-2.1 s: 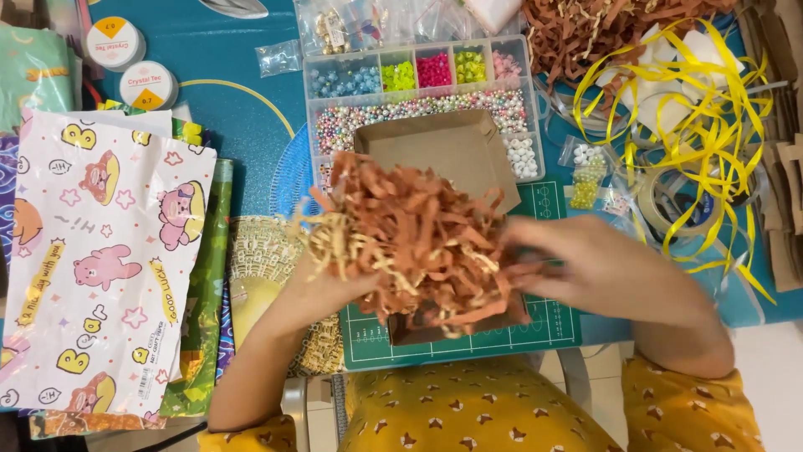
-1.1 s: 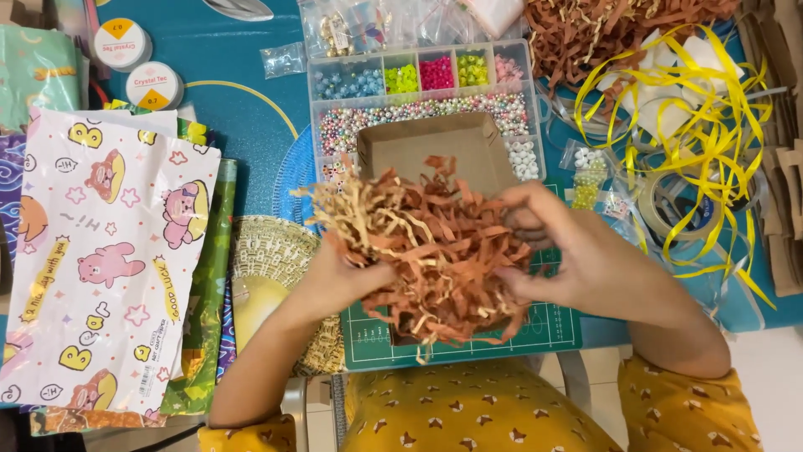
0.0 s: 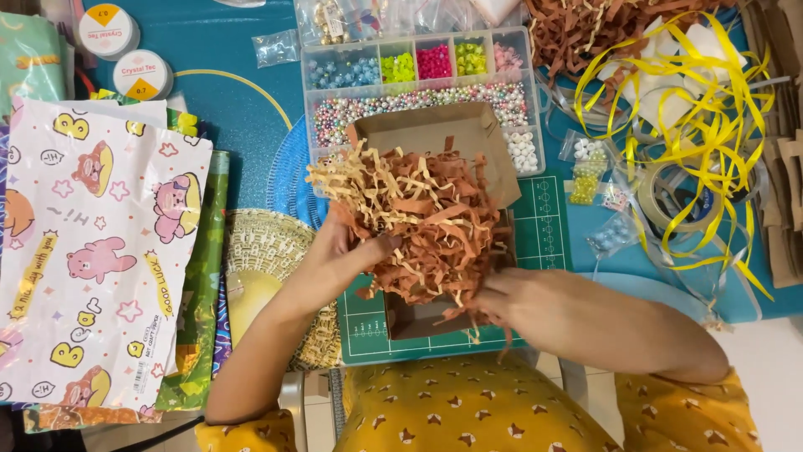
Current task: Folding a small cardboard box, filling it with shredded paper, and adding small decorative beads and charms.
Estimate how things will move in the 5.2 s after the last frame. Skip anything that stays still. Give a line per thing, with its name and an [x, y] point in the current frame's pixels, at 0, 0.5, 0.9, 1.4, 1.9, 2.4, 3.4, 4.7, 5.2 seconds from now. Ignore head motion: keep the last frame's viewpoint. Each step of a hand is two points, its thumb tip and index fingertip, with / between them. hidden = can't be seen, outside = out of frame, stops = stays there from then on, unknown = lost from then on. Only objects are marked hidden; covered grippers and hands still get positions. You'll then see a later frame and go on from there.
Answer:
bunch of brown and cream shredded paper: [420, 229] [435, 233] [429, 235] [439, 242] [433, 233] [452, 254] [402, 258] [455, 248] [452, 255]
left hand: [392, 241]/[350, 232] [425, 243]/[407, 205] [423, 244]/[380, 176] [391, 240]/[370, 173] [411, 248]/[383, 204] [428, 264]/[414, 183] [370, 233]/[383, 168] [414, 255]/[414, 216] [407, 265]/[419, 234]
right hand: [509, 320]/[476, 316] [530, 252]/[530, 229] [485, 244]/[486, 189] [610, 242]/[601, 230] [548, 263]/[538, 240] [478, 254]/[471, 196] [479, 279]/[467, 276] [515, 211]/[523, 171] [499, 223]/[477, 211]

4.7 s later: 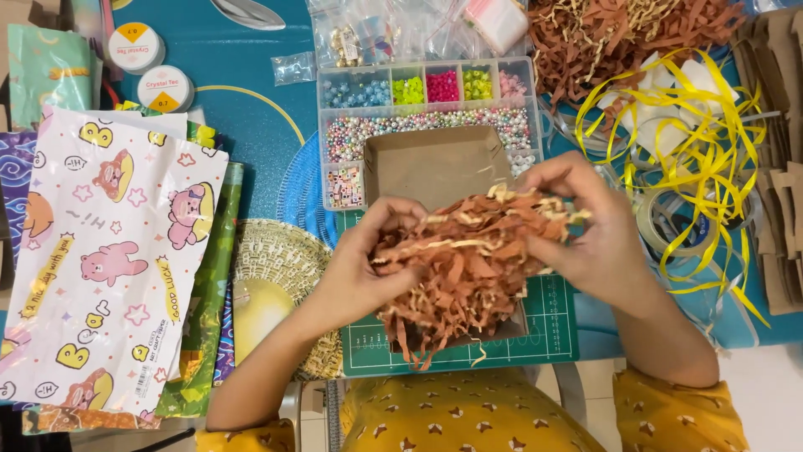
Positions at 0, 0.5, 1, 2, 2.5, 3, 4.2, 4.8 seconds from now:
bunch of brown and cream shredded paper: [462, 261] [459, 268] [436, 287] [450, 285] [450, 279] [456, 281] [451, 286] [450, 284]
left hand: [422, 266]/[424, 229] [416, 275]/[428, 246] [417, 328]/[421, 211] [335, 329]/[330, 282] [352, 327]/[353, 276] [329, 322]/[330, 279] [395, 313]/[400, 278] [490, 383]/[447, 325]
right hand: [521, 228]/[530, 190] [505, 239]/[484, 226] [530, 287]/[488, 281] [460, 323]/[449, 330] [446, 345]/[361, 354] [440, 336]/[418, 321] [502, 321]/[471, 280] [444, 288]/[429, 259]

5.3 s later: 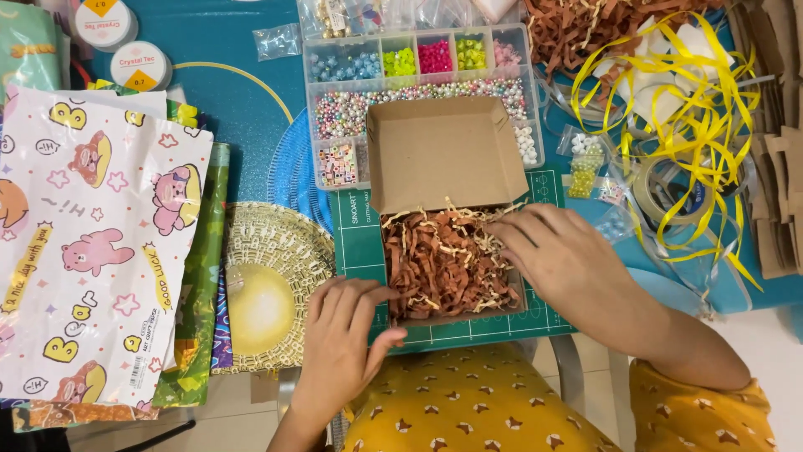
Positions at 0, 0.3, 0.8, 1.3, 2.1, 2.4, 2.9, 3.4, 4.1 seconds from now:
bunch of brown and cream shredded paper: [449, 261] [440, 261] [450, 261] [450, 261] [436, 263] [429, 264] [448, 247] [442, 260] [443, 252]
left hand: [407, 332]/[392, 298] [428, 345]/[405, 318] [427, 361]/[403, 303] [435, 354]/[410, 299] [458, 365]/[419, 308] [397, 381]/[399, 301] [357, 354]/[376, 292] [399, 339]/[399, 284] [472, 356]/[444, 282]
right hand: [509, 254]/[487, 226] [493, 255]/[484, 242] [529, 238]/[512, 220] [522, 258]/[510, 241] [442, 272]/[426, 227] [441, 274]/[422, 239] [416, 306]/[401, 310] [489, 273]/[464, 278] [464, 268]/[445, 242]

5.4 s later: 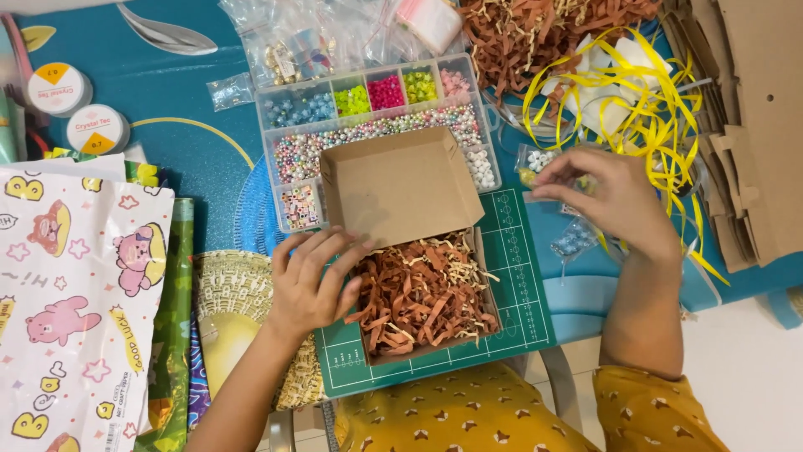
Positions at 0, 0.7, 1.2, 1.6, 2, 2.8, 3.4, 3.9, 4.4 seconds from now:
small bag of yellow beads: [529, 178] [450, 251] [451, 258] stops
small bag of green pearl beads: [542, 181] [542, 181] [542, 181] [542, 181] [543, 181] [407, 278] [382, 273] stops
small bag of white beads: [537, 159] [537, 159] [537, 159] [537, 159] [537, 159] [537, 159] [537, 159] [537, 159] [553, 161]
left hand: [360, 286]/[366, 247] [389, 324]/[395, 286] [360, 260]/[346, 232] [343, 242]/[315, 195] [346, 241]/[317, 198] [342, 245]/[328, 205] [337, 241]/[319, 203] [331, 240]/[317, 203] [340, 241]/[322, 204]
right hand: [534, 195]/[537, 184] [450, 230]/[457, 234] [445, 242]/[462, 229] [557, 161]/[554, 152] [557, 172]/[562, 160] [403, 268]/[397, 261] [375, 264]/[379, 253] [516, 185]/[511, 136] [539, 156]/[543, 154]

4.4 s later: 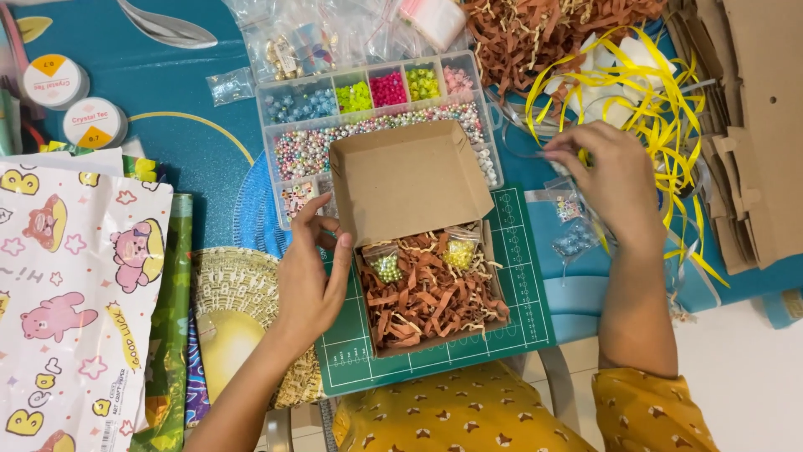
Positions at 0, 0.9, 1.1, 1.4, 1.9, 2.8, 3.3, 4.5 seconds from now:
small bag of white beads: [558, 159] [427, 265] stops
small bag of letter beads: [568, 206] [568, 206] [568, 206] [568, 206] [561, 187] [394, 325] stops
small bag of blue beads: [575, 242] [575, 242] [575, 242] [575, 242] [575, 242] [575, 242] [573, 245] [491, 317]
right hand: [544, 154]/[548, 152] [425, 248]/[431, 240] [525, 193]/[521, 182] [568, 207]/[566, 170] [566, 182]/[576, 177] [414, 359]/[400, 334] [576, 243]/[596, 217] [521, 321]/[515, 329]

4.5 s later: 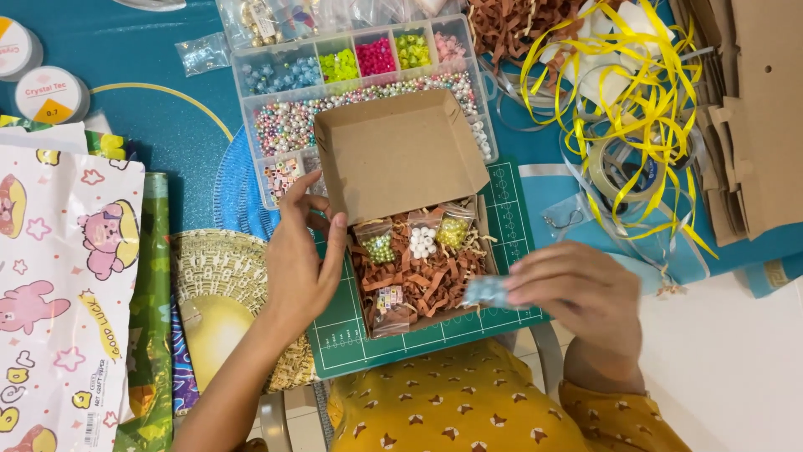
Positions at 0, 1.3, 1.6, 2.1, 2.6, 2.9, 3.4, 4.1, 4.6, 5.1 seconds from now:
small brown cardboard box: [412, 211] [412, 211] [412, 211] [412, 211] [412, 211] [414, 208] [428, 218] [441, 259] [434, 286] [434, 265]
small bag of blue beads: [487, 293] [468, 293] [468, 293] [468, 293] [468, 293] [468, 293] [468, 293] [468, 293] hidden hidden
small clear bag with metal charm: [566, 216] [557, 214] [588, 198] [418, 286] [423, 288] [435, 294] [435, 294] [435, 294] hidden hidden
left hand: [333, 216]/[312, 176] [331, 215]/[310, 175] [336, 217]/[311, 174] [329, 210]/[306, 171] [327, 208]/[308, 171] [328, 213]/[306, 168] [334, 242]/[336, 201] [341, 260]/[357, 224] [369, 306]/[335, 256] [375, 338]/[352, 312]
right hand: [517, 296]/[512, 304] [573, 218]/[575, 201] [608, 192]/[599, 192] [438, 290]/[432, 294] [438, 306]/[435, 301] [501, 209]/[505, 175] [502, 200]/[509, 186] [483, 234]/[493, 205] [501, 255]/[507, 222] [501, 310]/[528, 270]

